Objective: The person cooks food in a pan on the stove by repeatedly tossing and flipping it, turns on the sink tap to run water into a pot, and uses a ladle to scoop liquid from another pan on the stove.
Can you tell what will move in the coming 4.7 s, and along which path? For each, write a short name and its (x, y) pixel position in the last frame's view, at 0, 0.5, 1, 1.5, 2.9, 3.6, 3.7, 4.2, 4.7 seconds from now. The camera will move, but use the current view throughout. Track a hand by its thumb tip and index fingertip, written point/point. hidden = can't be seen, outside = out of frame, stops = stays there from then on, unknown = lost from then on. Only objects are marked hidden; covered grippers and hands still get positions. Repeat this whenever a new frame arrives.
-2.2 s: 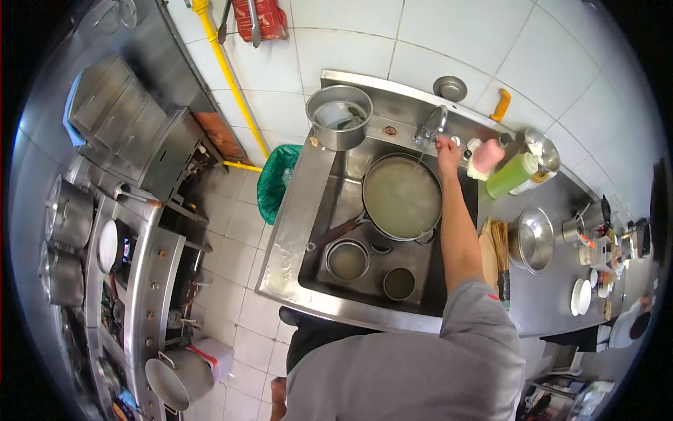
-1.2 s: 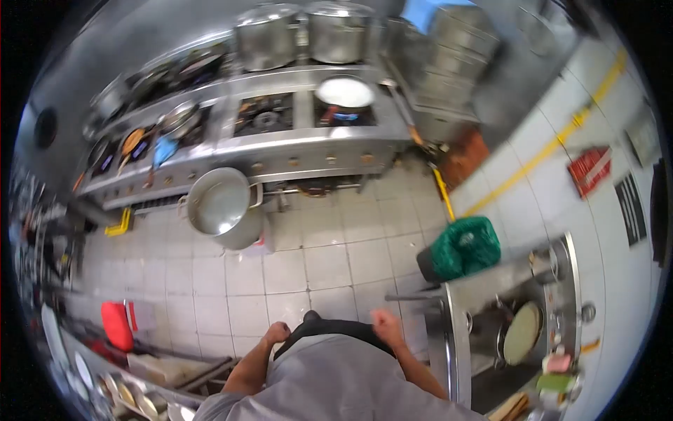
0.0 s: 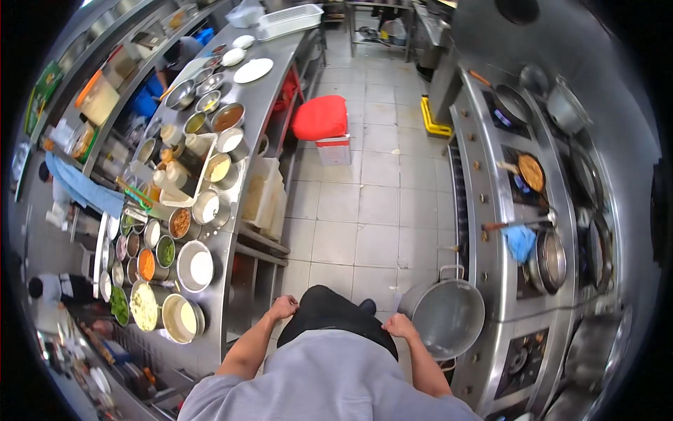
left hand: (298, 305)/(296, 303) (299, 262)/(298, 261) (346, 135)/(346, 136) (381, 121)/(380, 123) (389, 108)/(388, 110) (387, 108)/(385, 110) (389, 106)/(386, 109) (387, 115)/(385, 117) (384, 110)/(383, 113)
right hand: (384, 324)/(390, 325) (416, 228)/(416, 233) (501, 176)/(492, 184) (514, 182)/(508, 190) (515, 182)/(512, 189) (510, 174)/(508, 180) (514, 180)/(512, 187) (511, 175)/(509, 182) (482, 179)/(475, 179)

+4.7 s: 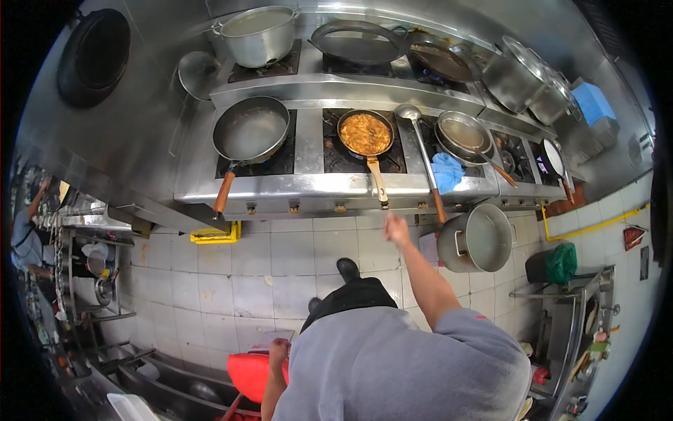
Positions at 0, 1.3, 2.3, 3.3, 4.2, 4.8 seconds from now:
left hand: (285, 339)/(288, 338) (300, 342)/(302, 345) (302, 342)/(305, 346) (302, 340)/(305, 341) (299, 344)/(301, 344) (298, 349)/(300, 348)
right hand: (387, 217)/(385, 226) (409, 172)/(413, 178) (390, 178)/(391, 184) (397, 175)/(399, 180) (379, 175)/(377, 182) (391, 157)/(390, 172)

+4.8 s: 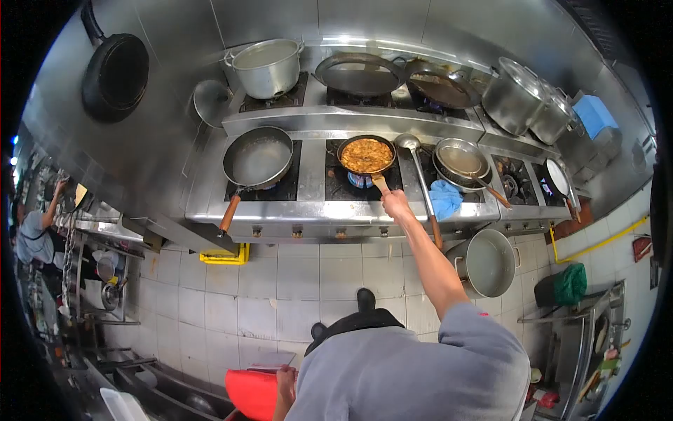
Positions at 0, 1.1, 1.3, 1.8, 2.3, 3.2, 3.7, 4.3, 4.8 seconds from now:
left hand: (293, 367)/(295, 366) (295, 370)/(298, 373) (295, 366)/(297, 368) (284, 375)/(287, 378) (277, 360)/(279, 362) (330, 385)/(326, 385) (347, 376)/(344, 374) (340, 373)/(338, 373) (337, 374)/(333, 374)
right hand: (384, 184)/(384, 199) (378, 200)/(375, 210) (373, 200)/(370, 209) (381, 251)/(378, 262) (395, 323)/(396, 324) (442, 383)/(440, 385) (432, 388)/(430, 389) (438, 377)/(436, 376) (437, 376)/(436, 377)

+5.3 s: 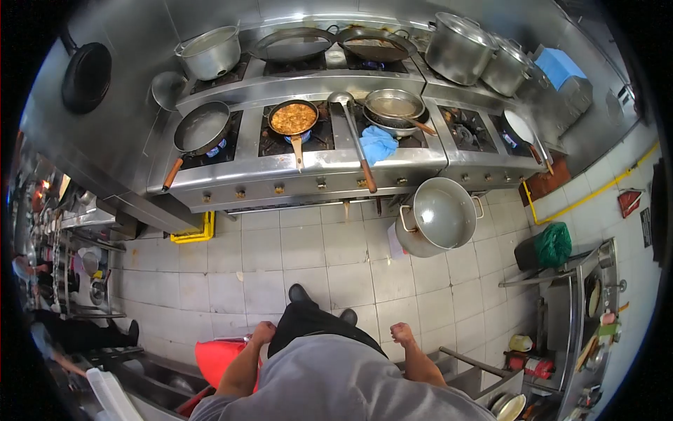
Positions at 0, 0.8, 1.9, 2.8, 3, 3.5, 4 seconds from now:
left hand: (274, 325)/(274, 327) (238, 320)/(240, 322) (251, 307)/(253, 307) (249, 325)/(251, 325) (249, 330)/(252, 331) (230, 302)/(233, 302) (247, 321)/(251, 322)
right hand: (392, 326)/(391, 328) (301, 155)/(306, 164) (312, 146)/(318, 152) (318, 185)/(316, 196) (336, 263)/(341, 268) (341, 268)/(343, 272) (314, 156)/(313, 166)

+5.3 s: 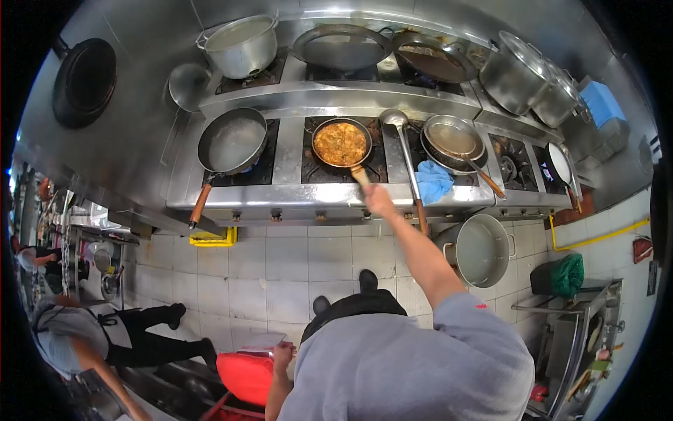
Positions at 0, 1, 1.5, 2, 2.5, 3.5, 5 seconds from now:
left hand: (290, 342)/(292, 341) (288, 338)/(291, 340) (286, 330)/(290, 329) (288, 339)/(292, 342) (289, 335)/(291, 337) (281, 319)/(284, 321) (290, 339)/(292, 340)
right hand: (367, 186)/(371, 191) (399, 305)/(404, 307) (394, 283)/(395, 286) (395, 282)/(397, 286) (393, 288)/(395, 293) (392, 309)/(394, 306) (383, 182)/(387, 187)

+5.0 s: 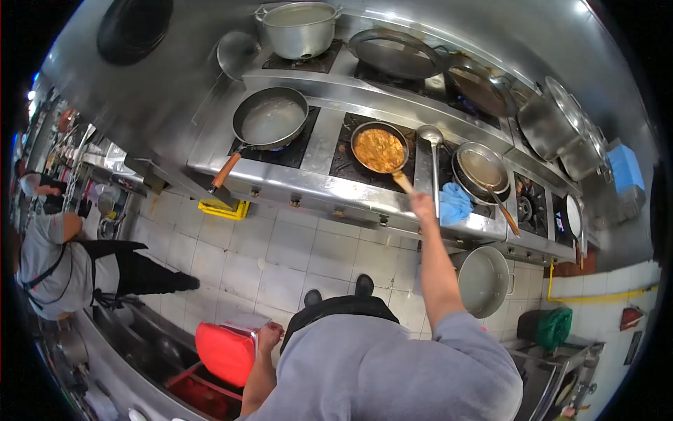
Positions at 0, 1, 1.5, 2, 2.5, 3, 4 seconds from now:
left hand: (280, 325)/(281, 326) (278, 337)/(280, 337) (277, 326)/(279, 326) (277, 333)/(280, 334) (268, 330)/(270, 330) (260, 333)/(262, 334) (294, 347)/(293, 348)
right hand: (408, 193)/(410, 199) (416, 141)/(416, 157) (411, 159)/(407, 174) (383, 188)/(378, 197) (377, 184)/(371, 192) (363, 297)/(368, 303) (388, 303)/(389, 303)

